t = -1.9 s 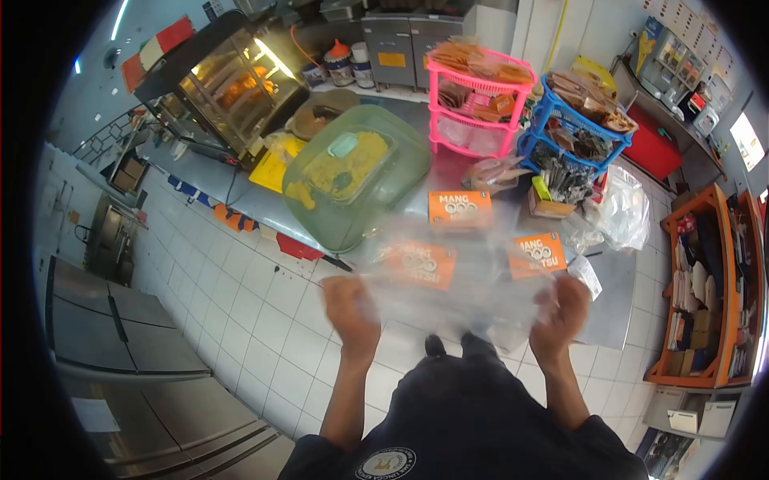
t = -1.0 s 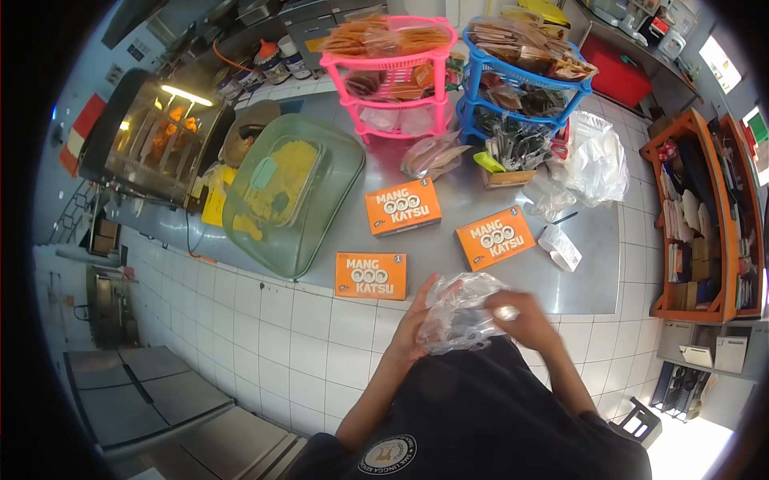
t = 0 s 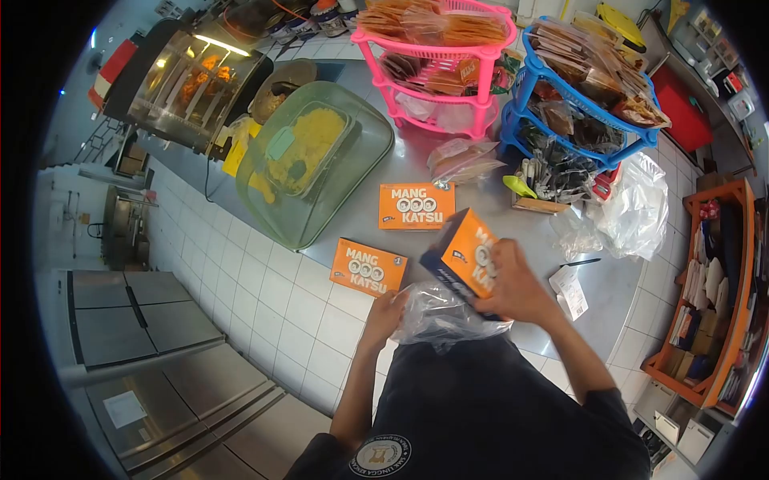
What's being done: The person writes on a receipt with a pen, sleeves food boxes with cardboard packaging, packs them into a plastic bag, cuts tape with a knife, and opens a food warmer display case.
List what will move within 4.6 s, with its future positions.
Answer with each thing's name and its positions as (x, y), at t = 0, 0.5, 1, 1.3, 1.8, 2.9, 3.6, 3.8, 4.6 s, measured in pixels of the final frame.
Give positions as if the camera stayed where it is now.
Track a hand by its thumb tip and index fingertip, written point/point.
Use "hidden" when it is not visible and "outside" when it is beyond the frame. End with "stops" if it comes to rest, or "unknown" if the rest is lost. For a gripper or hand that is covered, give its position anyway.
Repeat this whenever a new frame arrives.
orange Mang Katsu box: (466, 258) (424, 301) (452, 303) (448, 304) (454, 306) (454, 306) (454, 306) hidden hidden
orange Mang Katsu box: (369, 269) (369, 269) (369, 269) (369, 269) (369, 269) (369, 269) (350, 241) (426, 267) (416, 306)
clear plastic carrier bag: (445, 317) (407, 291) (456, 300) (459, 303) (474, 309) (446, 315) (471, 322) (452, 312) (473, 310)
left hand: (407, 294)/(411, 300) (386, 233)/(396, 234) (413, 271)/(414, 264) (404, 287)/(407, 275) (412, 292)/(408, 278) (390, 326)/(391, 306) (390, 281)/(398, 296) (388, 249)/(394, 271) (393, 307)/(399, 306)
right hand: (476, 296)/(492, 255) (431, 338)/(446, 304) (459, 327)/(454, 293) (455, 318)/(460, 291) (559, 303)/(564, 297) (379, 305)/(384, 280) (349, 282)/(372, 194) (413, 306)/(451, 250) (454, 282)/(457, 260)

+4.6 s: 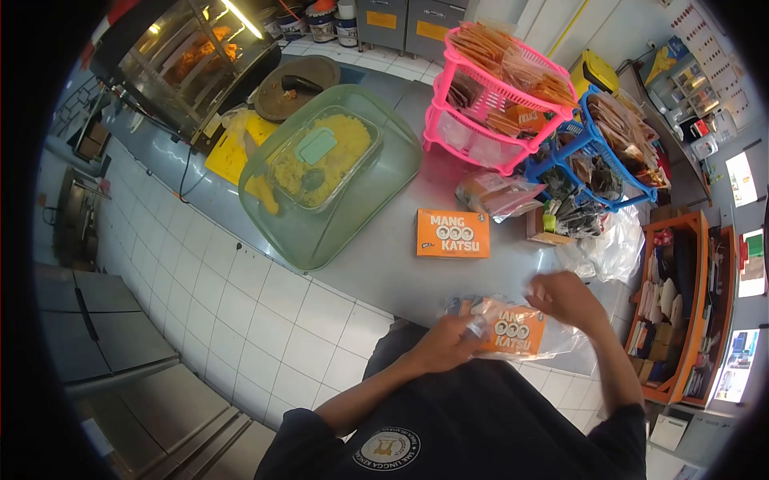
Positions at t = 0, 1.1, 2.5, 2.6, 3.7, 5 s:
orange Mang Katsu box: (453, 234) (458, 289) (447, 283) stops
clear plastic carrier bag: (514, 330) (461, 297) (448, 282) (451, 278) (429, 267) (429, 267)
left hand: (488, 333)/(483, 332) (397, 253)/(413, 266) (408, 236)/(397, 243) (405, 211)/(389, 218) (443, 164)/(447, 168) (455, 153)/(451, 145)
right hand: (525, 306)/(524, 287) (473, 321)/(469, 275) (505, 192)/(504, 186) (472, 169)/(473, 169) (454, 141)/(460, 142) (456, 148)/(457, 151)

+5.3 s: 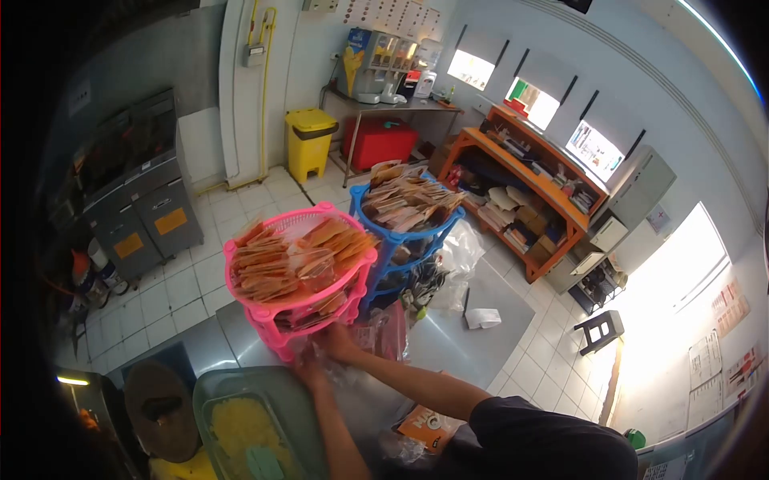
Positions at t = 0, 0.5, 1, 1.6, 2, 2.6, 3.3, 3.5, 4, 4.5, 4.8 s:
clear plastic carrier bag: (418, 434) (418, 434) (418, 434) (418, 434) (418, 434) (418, 434) (418, 434) (418, 434) (438, 422) (442, 420) (443, 418)
thin translucent plastic bag: hidden (314, 349) (313, 348) (317, 350) (323, 350) (333, 354) (383, 359) (410, 373) (467, 328) hidden hidden
left hand: (309, 344)/(309, 343) (319, 345)/(310, 345) (320, 344)/(310, 340) (317, 346)/(314, 344) (313, 345)/(312, 345) (326, 347)/(314, 340) (328, 353)/(327, 346) (338, 352)/(336, 341) (414, 437)/(377, 430) (395, 426)/(387, 422) (387, 431)/(377, 428)
right hand: (314, 334)/(311, 328) (317, 336)/(321, 337) (320, 337)/(321, 338) (313, 335)/(316, 334) (324, 328)/(327, 330) (336, 334)/(335, 338) (413, 324)/(417, 326) (429, 332)/(408, 326) (472, 350)/(455, 348) (389, 416)/(384, 411) (397, 419)/(392, 407)

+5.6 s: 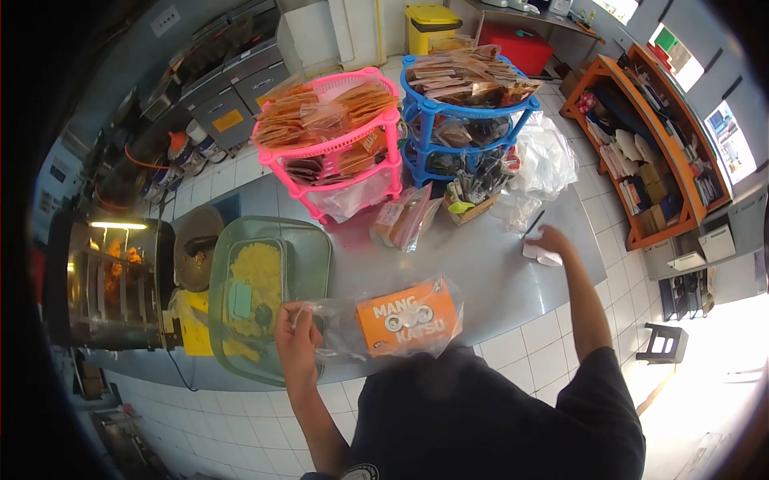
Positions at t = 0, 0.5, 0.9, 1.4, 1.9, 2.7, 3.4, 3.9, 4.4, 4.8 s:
clear plastic carrier bag: (390, 322) (349, 320) (349, 320) (349, 320) (349, 320) (381, 325) (400, 317) (383, 321) (378, 311) (371, 311)
white paper receipt: (542, 252) (518, 263) (457, 288) (398, 290) (358, 295) (376, 316) (387, 314) (391, 315) (365, 326) (365, 326)
left hand: (305, 310)/(308, 310) (468, 317)/(465, 287) (430, 273)/(453, 262) (369, 274)/(398, 255) (305, 288)/(329, 278) (332, 314)/(332, 311) (416, 310)/(396, 297) (415, 305)/(383, 295) (429, 320)/(406, 316) (396, 308)/(378, 307)
right hand: (525, 242)/(539, 232) (529, 266)/(529, 259) (469, 288)/(466, 283) (422, 299)/(430, 298) (397, 308)/(393, 290) (392, 317)/(397, 302) (472, 314)/(476, 304) (430, 320)/(420, 305) (412, 331)/(400, 322) (388, 328)/(382, 314)

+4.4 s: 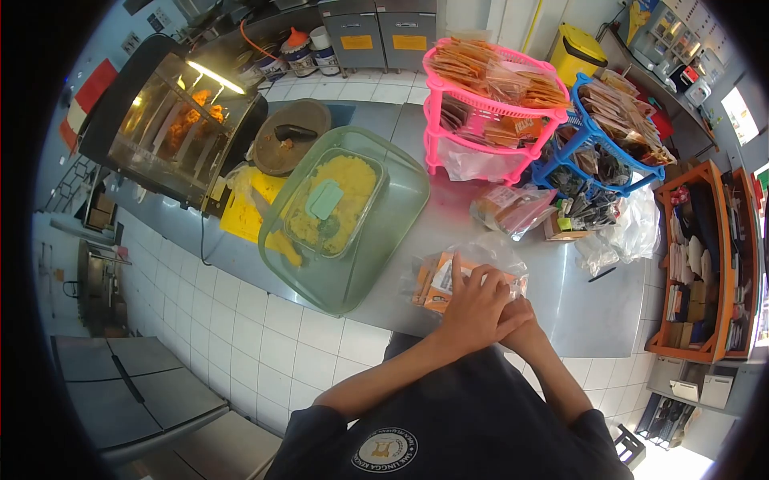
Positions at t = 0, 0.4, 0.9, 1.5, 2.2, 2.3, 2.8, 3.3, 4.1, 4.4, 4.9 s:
orange Mang Katsu box: (466, 286) (466, 286) (466, 286) (466, 286) (466, 286) (466, 286) (466, 286) (466, 286) (466, 285) (458, 280) (443, 286)
clear plastic carrier bag: (469, 276) (466, 273) (464, 274) (464, 287) (469, 286) (459, 285) (451, 283) (445, 282) (472, 287) (460, 284) (463, 283)
white paper receipt: (445, 283) (445, 283) (445, 283) (445, 283) (445, 283) (445, 283) (445, 283) (445, 283) (460, 287) (444, 278) (402, 251)
left hand: (523, 305)/(503, 292) (506, 280)/(487, 271) (504, 281)/(495, 270) (487, 322)/(479, 276) (477, 277)/(477, 267) (472, 278)/(474, 265) (461, 277)/(462, 259) (458, 279)/(453, 263) (468, 281)/(463, 275) (452, 262)/(442, 254) (407, 199)/(403, 216)
right hand: (482, 311)/(476, 296) (466, 297)/(468, 281) (466, 293)/(462, 284) (490, 276)/(484, 265) (522, 267)/(507, 261) (508, 263)/(487, 257) (478, 270)/(485, 241) (433, 280)/(426, 269) (425, 307)/(426, 285) (497, 304)/(500, 278) (519, 258)/(490, 226)

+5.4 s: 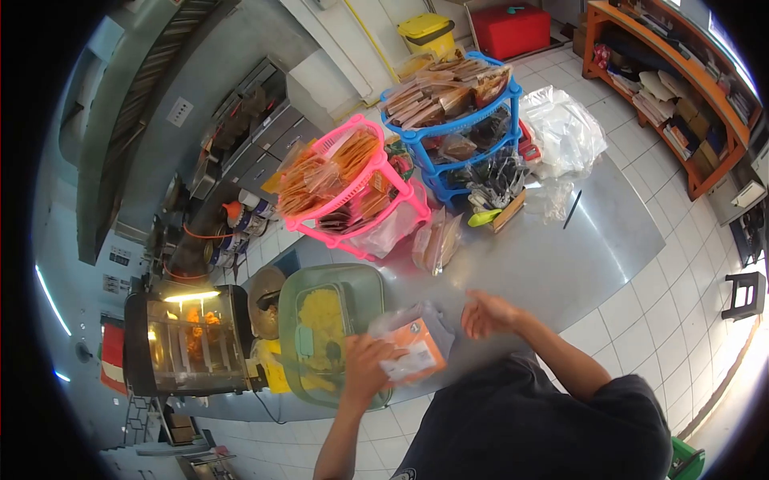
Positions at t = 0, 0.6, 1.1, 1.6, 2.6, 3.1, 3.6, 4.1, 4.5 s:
orange Mang Katsu box: (408, 350) (409, 349) (402, 350) (394, 355) stops
clear plastic carrier bag: (410, 343) (412, 351) (406, 352) (397, 358) stops
white paper receipt: (408, 359) (407, 351) (388, 359) (364, 376) stops
left hand: (400, 355)/(396, 357) (402, 345)/(401, 338) (400, 351)/(393, 335) (393, 352)/(388, 340) (391, 360)/(385, 352) stops
right hand: (468, 296)/(467, 322) (499, 199)/(500, 197) (507, 195)/(506, 190) (402, 366)/(403, 362) (394, 345)/(391, 343) stops

